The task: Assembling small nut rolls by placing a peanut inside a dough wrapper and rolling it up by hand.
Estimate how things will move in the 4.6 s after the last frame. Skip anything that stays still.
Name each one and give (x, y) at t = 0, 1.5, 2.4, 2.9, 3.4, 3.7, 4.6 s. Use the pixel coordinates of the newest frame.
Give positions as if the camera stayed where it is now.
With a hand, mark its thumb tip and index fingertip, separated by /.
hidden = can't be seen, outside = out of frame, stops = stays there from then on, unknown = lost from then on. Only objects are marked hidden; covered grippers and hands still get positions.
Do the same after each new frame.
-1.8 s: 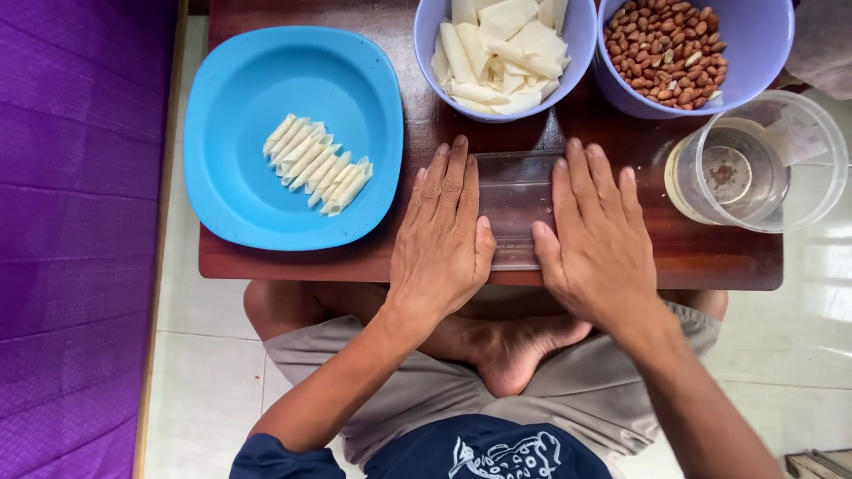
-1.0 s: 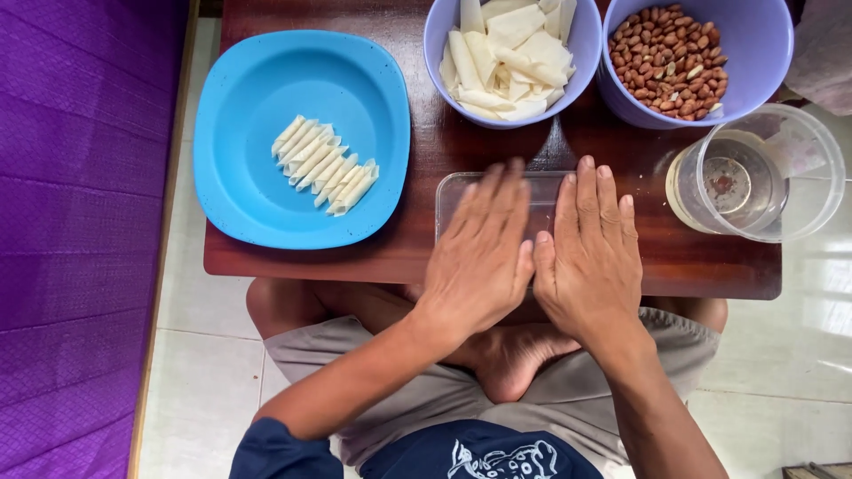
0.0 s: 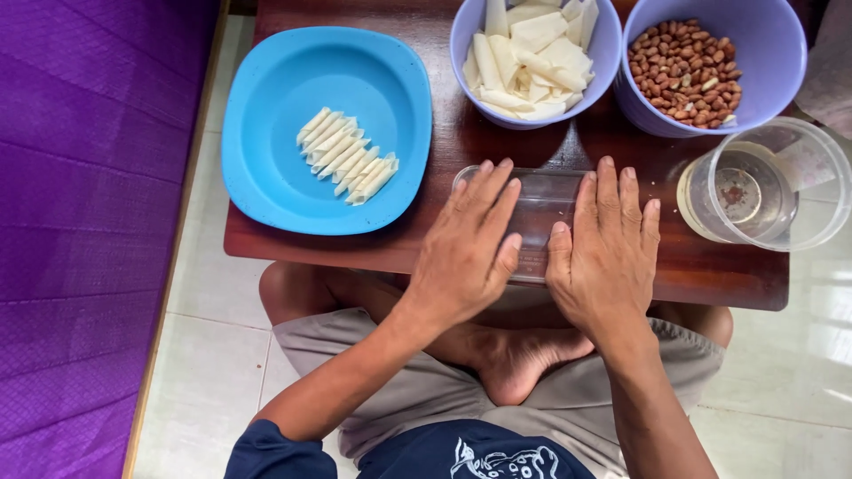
left hand: (519, 239)/(515, 181) (519, 226)/(512, 166) (586, 247)/(575, 181) outside/(537, 48) outside outside outside/(547, 23)
right hand: (558, 230)/(592, 178) (561, 245)/(577, 187) (577, 249)/(599, 194) (608, 143)/(605, 106) (575, 11)/outside (573, 20)/outside (548, 23)/outside

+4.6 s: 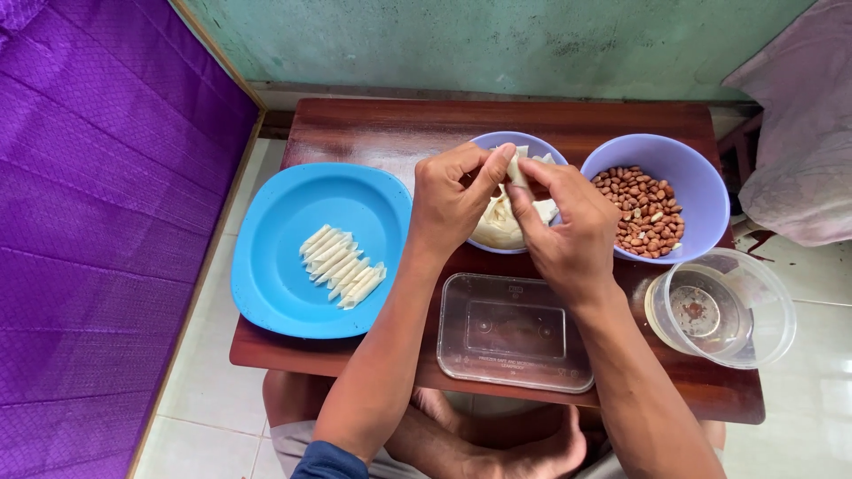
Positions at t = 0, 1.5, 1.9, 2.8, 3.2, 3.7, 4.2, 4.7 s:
white dough wrapper: (516, 168) (526, 168) (525, 176) (523, 179) (520, 186) (521, 179) (520, 183) (521, 186)
left hand: (510, 150)/(508, 181) (500, 155)/(523, 131) (509, 165)/(522, 152) (516, 173)/(526, 163) (511, 169)/(520, 166) (508, 164)/(517, 164) (517, 172)/(519, 161) (521, 177)/(523, 167)
right hand: (508, 182)/(518, 160) (539, 164)/(535, 155) (545, 163)/(530, 164) (540, 184)/(513, 196) (540, 187)/(516, 195) (542, 172)/(543, 160) (547, 170)/(546, 145) (545, 172)/(543, 145)

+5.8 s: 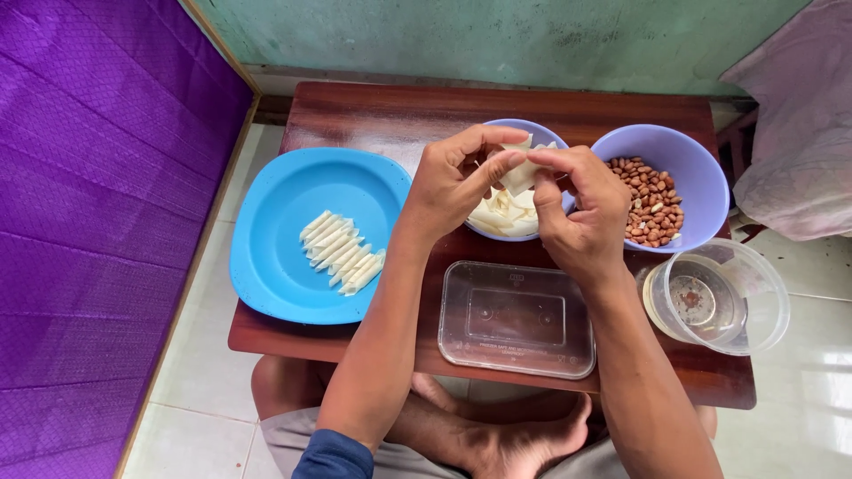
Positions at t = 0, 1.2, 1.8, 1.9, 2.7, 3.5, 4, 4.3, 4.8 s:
white dough wrapper: (520, 170) (539, 178) (533, 182) (536, 181) (533, 187) (522, 193) (536, 190) stops
left hand: (520, 157)/(525, 134) (535, 176)/(533, 168) (534, 159)/(536, 162) (534, 163)/(536, 169) (532, 158)/(509, 201) (521, 153)/(502, 207) (539, 163)/(539, 179) (532, 164)/(508, 208) (531, 157)/(539, 167)
right hand: (535, 164)/(528, 151) (565, 155)/(552, 163) (556, 154)/(557, 170) (560, 153)/(559, 180) (563, 159)/(555, 205) (543, 171)/(535, 209) (573, 165)/(552, 195) (552, 168)/(538, 196) (562, 171)/(542, 208)

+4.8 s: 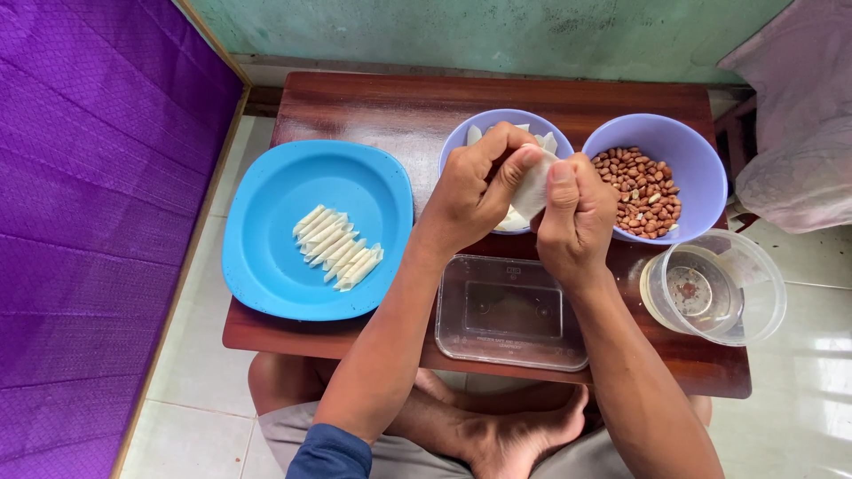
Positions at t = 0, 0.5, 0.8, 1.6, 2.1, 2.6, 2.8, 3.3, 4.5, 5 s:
white dough wrapper: (532, 186) (521, 190) (526, 174) (522, 290) (506, 307) (515, 305) (527, 301) stops
left hand: (532, 150)/(540, 160) (530, 160)/(505, 210) (521, 152)/(500, 194) (436, 250)/(436, 289) (487, 289)/(486, 303) (496, 285)/(497, 294) (559, 264)/(560, 260) (596, 218)/(599, 210) stops
right hand: (563, 164)/(542, 202) (551, 164)/(533, 200) (559, 154)/(539, 160) (526, 284)/(538, 295) (508, 324)/(518, 315) (537, 320)/(532, 305) (653, 256)/(637, 241) (612, 195)/(617, 192) (645, 209)/(627, 191) (642, 202)/(629, 189)

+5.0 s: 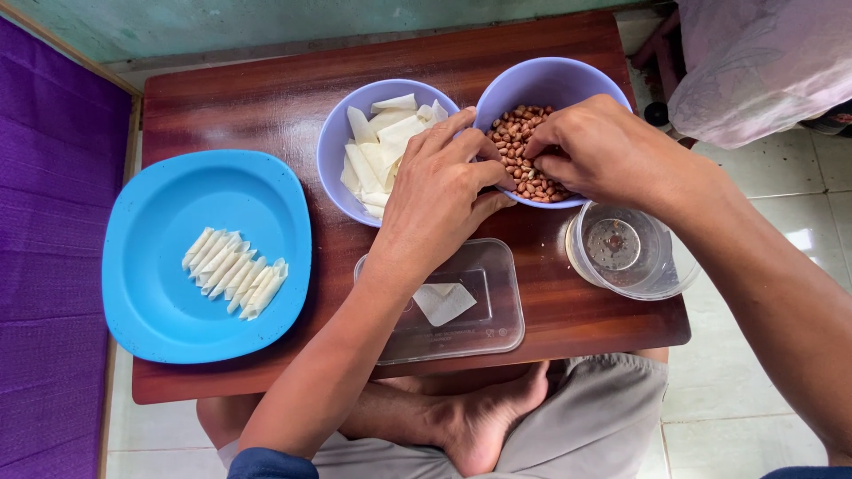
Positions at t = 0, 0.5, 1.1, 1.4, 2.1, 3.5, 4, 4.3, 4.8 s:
left hand: (502, 201)/(502, 186) (499, 201)/(498, 184) (425, 321)/(430, 310) (436, 345)/(430, 320) (443, 340)/(434, 337) (439, 333)/(438, 326) (435, 333)/(442, 324) (433, 338)/(436, 329) (429, 332)/(428, 329)
right hand: (551, 164)/(537, 150) (573, 160)/(556, 145) (483, 339)/(462, 319) (448, 322)/(440, 313) (451, 306)/(443, 298) (455, 315)/(444, 296) (454, 315)/(445, 298) (458, 316)/(451, 300) (451, 311)/(441, 303)

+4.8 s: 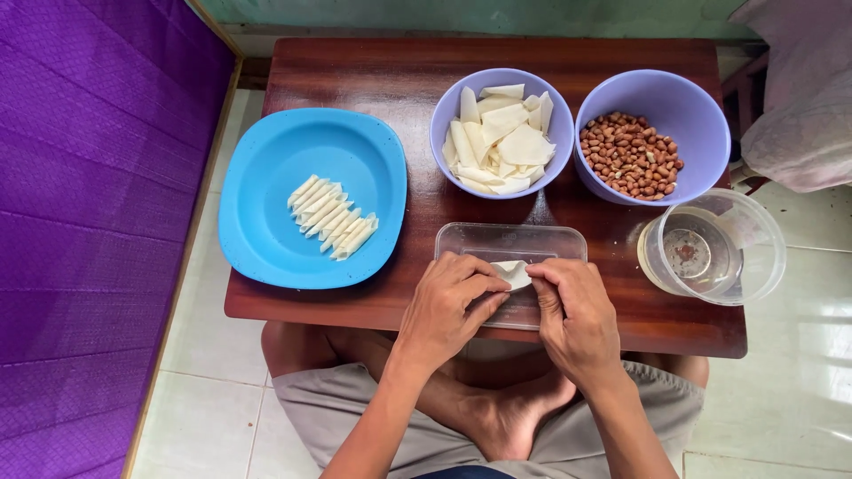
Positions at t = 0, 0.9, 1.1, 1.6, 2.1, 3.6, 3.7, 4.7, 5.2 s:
left hand: (504, 294)/(504, 292) (500, 294)/(505, 285) (497, 293)/(507, 281) (504, 294)/(503, 285) (503, 295)/(506, 287) (513, 294)/(516, 292) (512, 294)/(514, 291) (508, 286)/(515, 262) (511, 288)/(510, 278)
right hand: (533, 275)/(524, 267) (528, 284)/(523, 268) (529, 285)/(524, 268) (519, 285)/(510, 268) (527, 282)/(519, 266) (539, 275)/(525, 268) (535, 273)/(523, 268) (532, 272)/(523, 266) (524, 277)/(517, 273)

